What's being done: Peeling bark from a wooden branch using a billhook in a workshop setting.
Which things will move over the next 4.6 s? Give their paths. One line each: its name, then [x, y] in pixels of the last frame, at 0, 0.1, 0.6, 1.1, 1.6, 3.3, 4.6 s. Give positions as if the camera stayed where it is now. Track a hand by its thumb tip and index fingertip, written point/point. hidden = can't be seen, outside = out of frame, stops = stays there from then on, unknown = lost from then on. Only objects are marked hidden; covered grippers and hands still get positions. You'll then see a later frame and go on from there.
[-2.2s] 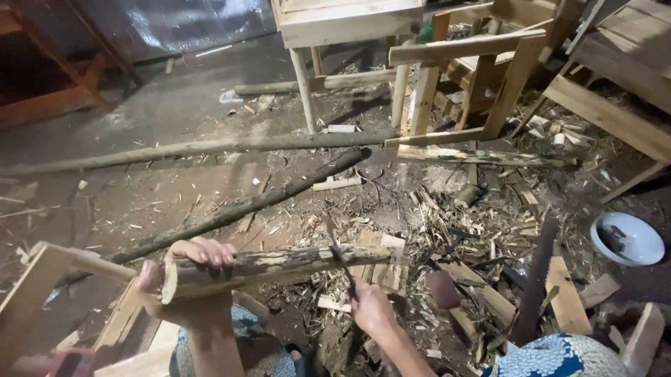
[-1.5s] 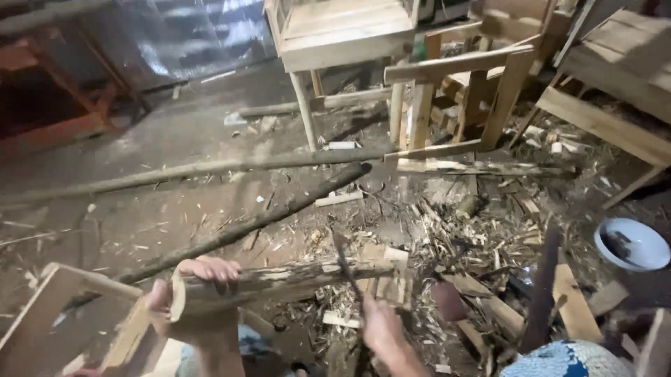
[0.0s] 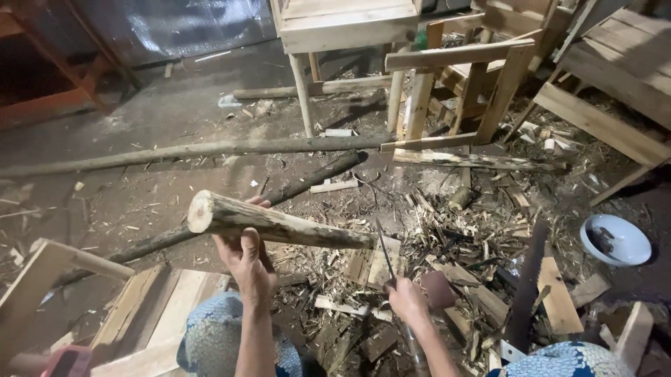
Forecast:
short partly peeled wooden branch: [281, 227] [282, 230] [280, 236] [280, 244] [273, 254] stops
billhook with curved blade: [393, 276] [395, 278] [391, 278] [386, 280] [384, 275] [320, 272] [320, 275]
left hand: [251, 234]/[223, 199] [255, 236]/[222, 201] [256, 242]/[240, 217] [261, 250]/[246, 213] [219, 248]/[184, 231] [204, 253]/[190, 251] [200, 257]/[188, 259]
right hand: [392, 289]/[391, 289] [393, 290]/[391, 287] [388, 286]/[386, 286] [378, 287]/[378, 280] [375, 286]/[374, 280] [325, 289]/[329, 292] [332, 295]/[332, 292]

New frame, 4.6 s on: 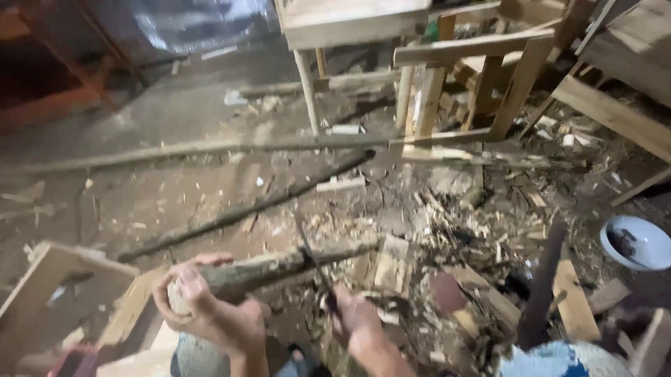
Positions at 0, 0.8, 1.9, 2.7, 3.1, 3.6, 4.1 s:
short partly peeled wooden branch: [273, 268] [272, 268] [276, 273] [278, 279] [277, 278] [278, 279] [283, 278]
billhook with curved blade: [323, 281] [324, 277] [304, 295] [308, 298] [303, 298] [304, 298] [313, 294]
left hand: [192, 271]/[179, 273] [191, 271]/[178, 274] [165, 294]/[195, 274] [182, 295]/[199, 276] [189, 297]/[205, 278] stops
right hand: [336, 302]/[336, 299] [336, 302]/[337, 301] [326, 323]/[321, 319] [336, 339]/[329, 320] [326, 338]/[326, 322] [327, 324]/[326, 320] [326, 332]/[323, 316]

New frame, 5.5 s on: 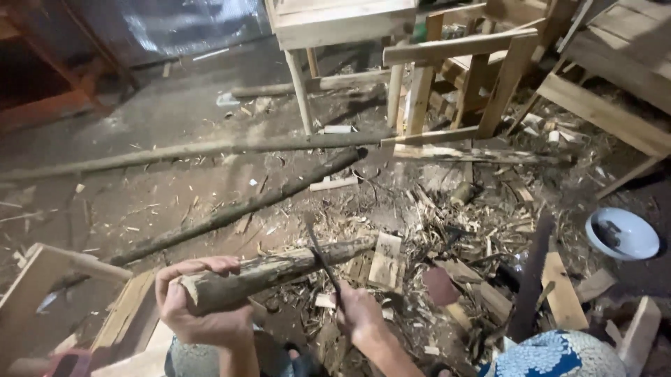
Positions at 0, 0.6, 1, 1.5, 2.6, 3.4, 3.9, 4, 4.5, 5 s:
short partly peeled wooden branch: [277, 269] [276, 271] [274, 267] [274, 269] [232, 251] [262, 215] [269, 197] [277, 194] [278, 201] [299, 224]
billhook with curved blade: [331, 276] [350, 273] [330, 275] [327, 276] [419, 258] [465, 198] [422, 183] [425, 173] [388, 144] [365, 209]
left hand: [183, 290]/[194, 273] [176, 292]/[182, 275] [161, 288]/[181, 276] [161, 291]/[176, 277] [229, 230]/[242, 232] [168, 188]/[203, 194] [243, 180]/[248, 183] [243, 182]/[248, 182] [242, 170]/[283, 178] [290, 190]/[320, 198]
right hand: [339, 306]/[337, 297] [356, 289]/[350, 291] [334, 293]/[333, 298] [340, 299]/[340, 295] [411, 272]/[405, 271] [446, 222]/[423, 211] [410, 198]/[386, 192] [412, 187]/[388, 186] [371, 167]/[352, 171] [369, 227]/[379, 227]

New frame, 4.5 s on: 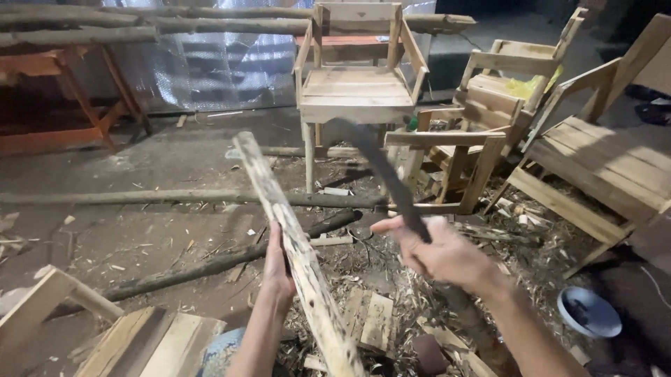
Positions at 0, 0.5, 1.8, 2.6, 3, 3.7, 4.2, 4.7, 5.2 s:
short partly peeled wooden branch: [296, 249] [314, 272] [340, 290] [348, 294] [349, 301] [357, 308] [353, 310] [358, 309] [358, 303]
billhook with curved blade: [409, 212] [378, 264] [372, 294] [391, 280] [386, 292] [409, 264] [406, 273] stops
left hand: [271, 218]/[301, 229] [310, 241]/[335, 250] [314, 302]/[337, 304] [312, 327]/[335, 303] [310, 357]/[327, 320] [305, 343]/[320, 315] outside/[324, 338] [314, 376]/[325, 338] [311, 363]/[326, 335]
right hand: [396, 227]/[376, 229] [382, 279]/[387, 281] [397, 300]/[394, 294] [416, 286]/[411, 280] [414, 293]/[419, 302] [429, 281]/[427, 283] [434, 292]/[433, 296] [434, 288]/[435, 296] [439, 270]/[441, 284]

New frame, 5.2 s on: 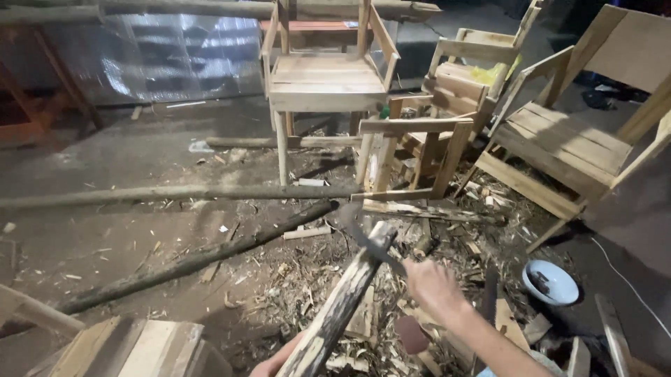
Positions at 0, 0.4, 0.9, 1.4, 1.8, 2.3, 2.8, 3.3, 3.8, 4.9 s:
short partly peeled wooden branch: [342, 299] [336, 302] [335, 307] [328, 304] [330, 304] [326, 308] [327, 314] [329, 303] [332, 302] [331, 309]
billhook with curved blade: [390, 262] [401, 255] [384, 270] [411, 244] [373, 285] [367, 296] [376, 282] [375, 276] [377, 277] [384, 264]
left hand: [297, 366]/[310, 334] [299, 376]/[304, 329] outside/[306, 337] [287, 362]/[303, 339] [286, 348]/[316, 322] [298, 339]/[307, 317] [296, 352]/[313, 325] [287, 350]/[306, 329] [286, 352]/[308, 330] [289, 357]/[303, 338]
right hand: [418, 260]/[421, 273] [420, 266]/[421, 272] [414, 278]/[413, 284] [420, 257]/[427, 265] [400, 295]/[402, 298] [397, 304]/[397, 305] [403, 296]/[401, 297] [399, 286]/[390, 276] [404, 285]/[404, 287] [413, 271]/[411, 279]

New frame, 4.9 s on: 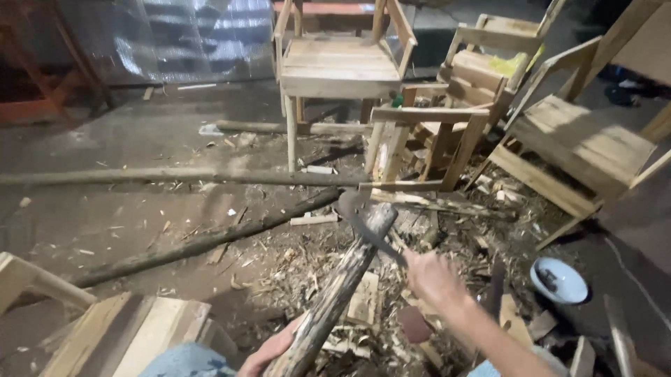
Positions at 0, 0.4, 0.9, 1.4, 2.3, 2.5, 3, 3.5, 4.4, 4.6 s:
billhook with curved blade: [390, 251] [411, 238] [391, 256] [423, 228] [366, 283] [358, 301] [364, 287] [393, 250] [413, 237] [387, 263]
left hand: [293, 336]/[307, 320] [283, 355]/[297, 329] [287, 351]/[321, 326] [282, 365]/[302, 345] [301, 307]/[327, 313] [301, 309]/[328, 319] [301, 314]/[329, 313] [301, 319]/[331, 319] [299, 321]/[331, 314] [306, 327]/[335, 324]
right hand: [418, 260]/[417, 267] [424, 251]/[428, 254] [417, 260]/[419, 269] [433, 240]/[435, 245] [393, 291]/[396, 296] [389, 299]/[394, 303] [393, 291]/[394, 288] [415, 265]/[414, 273] [430, 249]/[433, 257] [415, 273]/[414, 276]

